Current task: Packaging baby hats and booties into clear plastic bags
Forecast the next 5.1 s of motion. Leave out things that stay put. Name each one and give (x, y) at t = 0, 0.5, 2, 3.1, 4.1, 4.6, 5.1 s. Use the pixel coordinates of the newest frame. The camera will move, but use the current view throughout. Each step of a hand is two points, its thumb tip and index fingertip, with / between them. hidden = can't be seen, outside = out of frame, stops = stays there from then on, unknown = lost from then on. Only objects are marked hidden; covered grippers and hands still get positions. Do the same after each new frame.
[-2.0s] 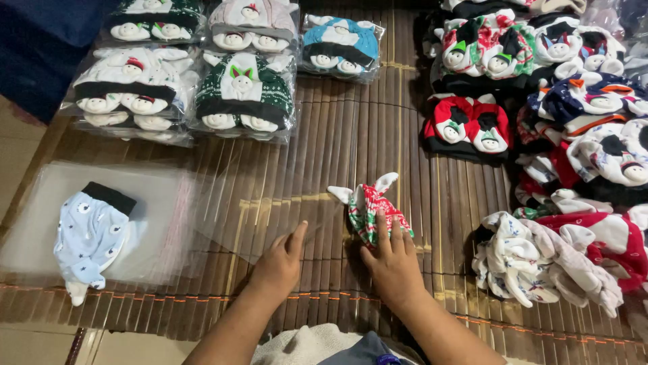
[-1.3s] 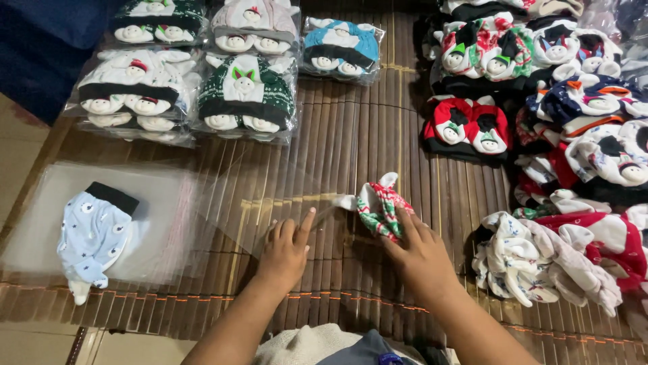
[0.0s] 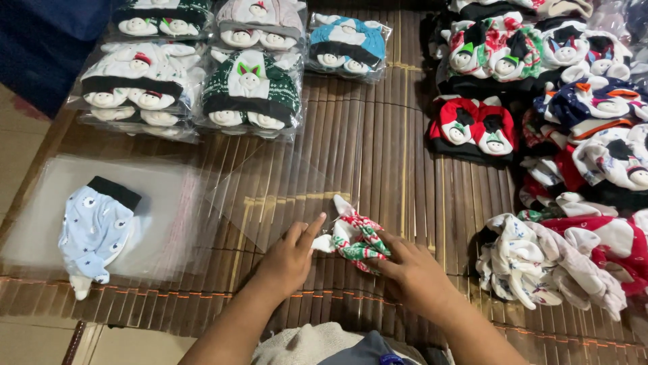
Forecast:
red and green patterned hat with booties: (356, 240) (354, 242) (372, 214) (365, 212) (355, 198) stops
clear plastic bag: (278, 201) (299, 209) (351, 198) (365, 212) (359, 207) (360, 208) (362, 213)
left hand: (306, 252)/(321, 217) (328, 243)/(335, 225) (390, 282)/(408, 257) (390, 289)/(409, 263) (388, 294)/(410, 271) (386, 289)/(408, 267) (318, 238)/(300, 213)
right hand: (392, 284)/(370, 258) (377, 282)/(354, 258) (391, 272)/(402, 248) (381, 269)/(387, 235) (345, 240)/(341, 217) (363, 271)/(350, 236) (447, 248)/(438, 243)

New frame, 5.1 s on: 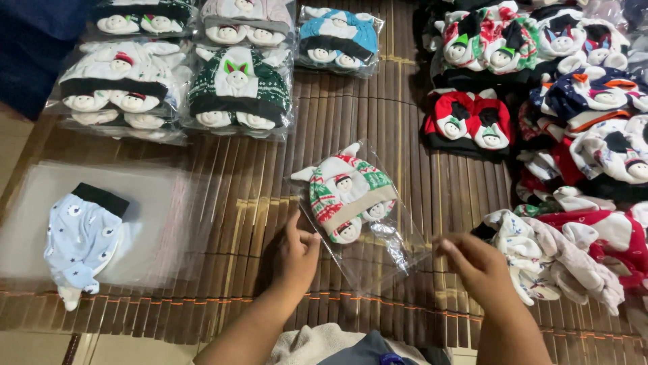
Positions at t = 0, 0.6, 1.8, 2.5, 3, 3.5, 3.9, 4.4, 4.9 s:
red and green patterned hat with booties: (349, 196) (354, 200) (356, 206) (355, 207) (356, 204) (358, 206) (357, 197) (356, 201) (356, 203)
clear plastic bag: (359, 213) (361, 221) (358, 227) (356, 226) (356, 218) (359, 208) (357, 198) (355, 201) (355, 203)
left hand: (315, 239)/(297, 214) (306, 232)/(296, 204) (307, 241)/(304, 239) (310, 252)/(310, 251) (304, 242)/(306, 239) (303, 230)/(303, 227) (308, 234)/(309, 230) (311, 241)/(309, 230) (307, 235)/(304, 235)
right hand: (445, 246)/(436, 241) (411, 253)/(412, 258) (404, 247)/(403, 243) (400, 253)/(400, 252) (407, 245)/(407, 243) (422, 231)/(421, 224) (410, 240)/(408, 233) (404, 240)/(404, 237) (402, 240)/(405, 243)

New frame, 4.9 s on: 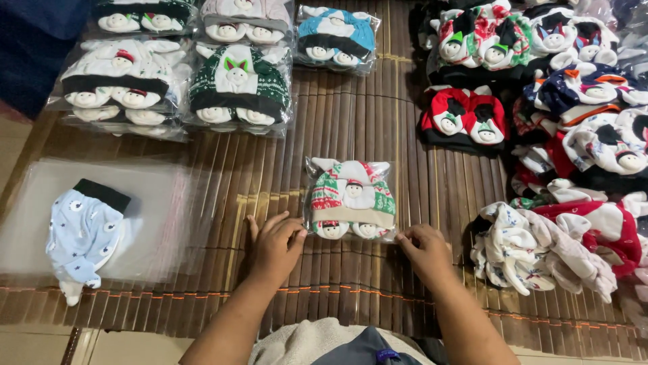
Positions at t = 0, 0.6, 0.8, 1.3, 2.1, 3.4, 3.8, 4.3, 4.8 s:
left hand: (305, 232)/(302, 232) (296, 234)/(293, 235) (300, 210)/(294, 209) (304, 192)/(300, 194) (344, 198)/(343, 167) (339, 199)/(341, 171) (331, 193)/(330, 166) (349, 200)/(342, 170) (352, 201)/(342, 171)
right hand: (399, 237)/(402, 239) (398, 245)/(403, 246) (403, 217)/(405, 219) (396, 199)/(398, 201) (350, 196)/(351, 172) (347, 196)/(349, 176) (356, 187)/(356, 168) (348, 201)/(348, 173) (347, 199)/(348, 175)

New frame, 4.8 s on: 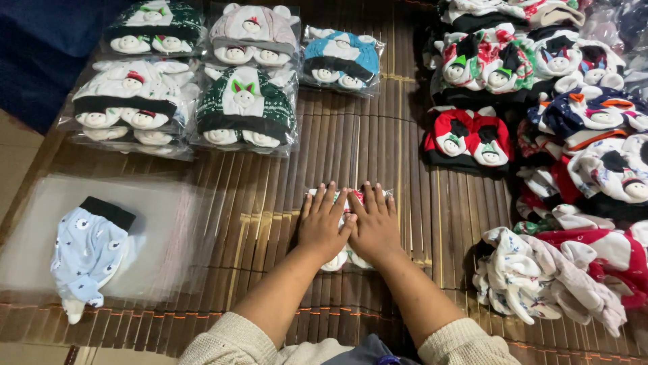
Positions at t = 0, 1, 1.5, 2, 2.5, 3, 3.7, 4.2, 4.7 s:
red and green patterned hat with booties: (347, 229) (347, 229) (345, 241) (353, 221) (357, 226) (385, 180) (359, 49) (344, 49) (343, 47)
clear plastic bag: (347, 229) (347, 229) (345, 240) (353, 220) (358, 226) (383, 180) (359, 49) (344, 49) (343, 47)
left hand: (354, 219)/(345, 190) (287, 248)/(289, 288) (312, 252)/(319, 243) (309, 239)/(312, 217) (315, 241)/(315, 221) (302, 210)/(299, 186) (314, 216)/(314, 187) stops
right hand: (349, 217)/(350, 193) (348, 273)/(336, 236) (352, 286)/(338, 249) (405, 246)/(419, 223) (395, 253)/(389, 238) (417, 207)/(422, 198) (389, 71)/(390, 53) (373, 64)/(392, 55) (421, 122)/(424, 119)

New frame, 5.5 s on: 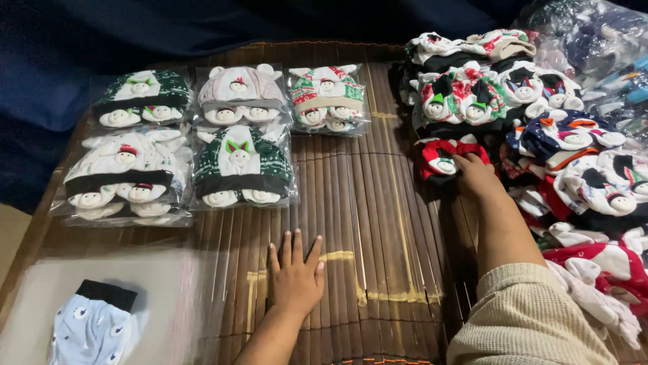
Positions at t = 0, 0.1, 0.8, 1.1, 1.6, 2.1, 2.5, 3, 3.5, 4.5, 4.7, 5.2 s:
red baby hat with white ears and black brim: (454, 162) (454, 162) (419, 172) (386, 219) (365, 274) (371, 282) (371, 282) (371, 282) (371, 282) (371, 282) (373, 274) (372, 257)
red baby bootie with snowman face: (439, 159) (444, 156) (411, 169) (361, 220) (340, 296) (353, 301) (345, 290) (290, 262) (298, 268) (303, 278) stops
red baby bootie with snowman face: (473, 155) (475, 157) (438, 199) (416, 225) (394, 290) (401, 294) (401, 293) (461, 259) (435, 258) (453, 276) stops
left hand: (321, 264)/(318, 236) (321, 263)/(318, 236) (323, 263)/(322, 239) (319, 260)/(318, 238) (311, 264)/(308, 240) (366, 323)/(363, 286) (340, 305)/(343, 278) (292, 276)/(286, 253) (305, 292)/(312, 266) (352, 293)/(355, 285) (328, 292)/(332, 272) (325, 271)/(324, 243)
right hand: (462, 178)/(451, 157) (464, 174)/(458, 156) (432, 184)/(430, 172) (387, 241)/(379, 218) (371, 318)/(355, 289) (392, 327)/(378, 287) (402, 309)/(388, 281) (463, 261)/(464, 240) (424, 285)/(414, 255) (405, 302)/(392, 282) (420, 291)/(408, 273) (432, 273)/(410, 248)

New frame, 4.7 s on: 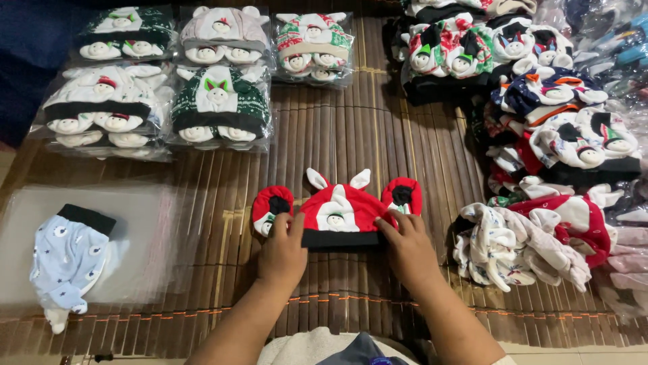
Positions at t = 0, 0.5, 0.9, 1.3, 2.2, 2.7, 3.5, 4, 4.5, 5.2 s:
red baby hat with white ears and black brim: (340, 216) (340, 200) (336, 193) (333, 222) (333, 222) (333, 222) (334, 221) (335, 216) (339, 212) (341, 212)
red baby bootie with snowman face: (402, 202) (402, 202) (402, 202) (402, 202) (402, 202) (390, 202) (410, 223) (399, 210) (332, 244) (352, 240)
left hand: (299, 235)/(303, 216) (296, 214)/(296, 187) (294, 214)/(303, 195) (298, 245)/(312, 223) (310, 259)/(335, 234) (315, 253)/(332, 229) (332, 241)/(336, 225) (330, 223)/(331, 208) (326, 215)/(334, 202) (340, 225)/(344, 205)
right hand: (387, 236)/(375, 218) (399, 219)/(379, 194) (388, 225)/(369, 195) (361, 257)/(364, 230) (344, 244)/(340, 218) (399, 236)/(392, 206) (434, 235)/(434, 207) (419, 237)/(419, 211) (353, 283)/(336, 264) (361, 268)/(350, 244)

